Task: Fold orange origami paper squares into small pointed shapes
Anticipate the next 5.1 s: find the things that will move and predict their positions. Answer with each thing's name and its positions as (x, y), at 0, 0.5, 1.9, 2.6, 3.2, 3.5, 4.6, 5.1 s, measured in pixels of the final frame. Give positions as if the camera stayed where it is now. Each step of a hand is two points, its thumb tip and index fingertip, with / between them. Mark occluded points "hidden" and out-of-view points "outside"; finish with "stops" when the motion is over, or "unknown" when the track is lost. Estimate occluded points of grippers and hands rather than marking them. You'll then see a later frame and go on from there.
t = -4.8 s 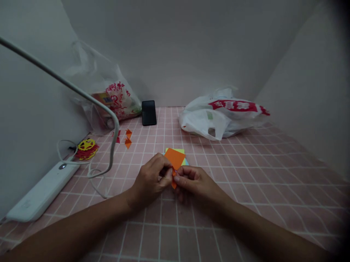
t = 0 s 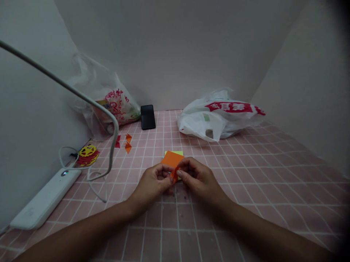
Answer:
right hand: (177, 172)/(176, 172) (177, 174)/(177, 176) (176, 173)/(177, 177) (177, 174)/(177, 178) (177, 172)/(177, 178) stops

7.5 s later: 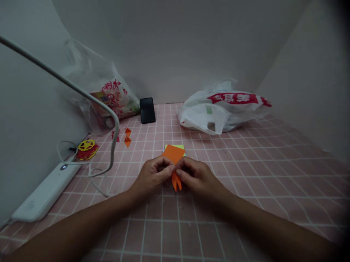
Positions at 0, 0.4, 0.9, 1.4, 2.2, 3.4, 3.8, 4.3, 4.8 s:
small folded orange origami piece: (176, 180) (176, 177) (176, 169) (175, 169) (176, 163) (173, 166) (173, 165) (175, 168) (176, 169)
left hand: (177, 166)/(173, 171) (177, 164)/(174, 170) (179, 168)/(174, 165) (175, 168)/(173, 162) (175, 169)/(173, 162) (174, 161)/(170, 164) (173, 158)/(170, 161) (176, 161)/(173, 163) (178, 167)/(171, 166)
right hand: (176, 171)/(178, 177) (177, 168)/(179, 174) (179, 167)/(180, 171) (176, 169)/(178, 172) (180, 168)/(179, 172) (175, 169)/(175, 175) (179, 163)/(179, 171) (177, 167)/(179, 166) (177, 168)/(181, 167)

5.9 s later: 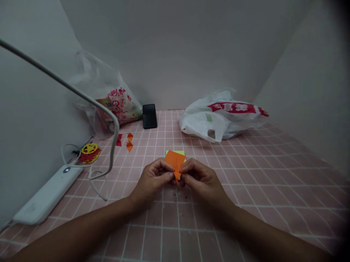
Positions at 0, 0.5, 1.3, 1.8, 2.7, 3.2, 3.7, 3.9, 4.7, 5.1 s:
small folded orange origami piece: (177, 173) (176, 174) (179, 178) (179, 182) (175, 178) (175, 178) (177, 180) (177, 180) (173, 182) (172, 181)
left hand: (177, 174)/(171, 172) (176, 171)/(169, 168) (183, 182)/(179, 185) (180, 176)/(176, 186) (178, 172)/(173, 176) (177, 168)/(173, 175) (177, 170)/(175, 175) (177, 170)/(175, 175) (176, 167)/(172, 174) (174, 167)/(170, 168)
right hand: (181, 175)/(182, 175) (181, 173)/(181, 176) (178, 171)/(182, 176) (179, 169)/(184, 178) (174, 176)/(179, 183) (175, 171)/(178, 183) (175, 174)/(178, 185) (177, 168)/(176, 184) (176, 174)/(179, 186) (177, 177)/(177, 182)

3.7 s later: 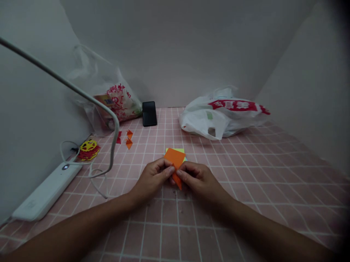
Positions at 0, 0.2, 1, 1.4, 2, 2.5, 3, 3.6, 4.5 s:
left hand: (177, 168)/(175, 172) (177, 168)/(175, 173) (176, 164)/(172, 171) (174, 164)/(170, 166) (170, 167)/(173, 170) (175, 173)/(177, 169) (179, 172)/(173, 171) (180, 171)/(175, 172) (177, 182)/(175, 184)
right hand: (175, 171)/(178, 182) (178, 165)/(176, 181) (176, 172)/(179, 183) (177, 174)/(178, 180) (177, 174)/(180, 175) (180, 174)/(181, 177) (175, 171)/(180, 174) (177, 167)/(182, 173) (177, 173)/(180, 175)

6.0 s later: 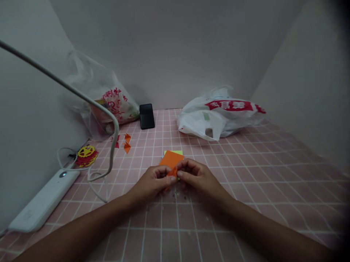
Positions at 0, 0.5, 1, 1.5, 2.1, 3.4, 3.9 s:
right hand: (176, 172)/(178, 170) (178, 176)/(180, 177) (177, 167)/(180, 176) (174, 175)/(178, 175) (175, 174)/(179, 176) (176, 175)/(178, 179) (176, 177)/(178, 180)

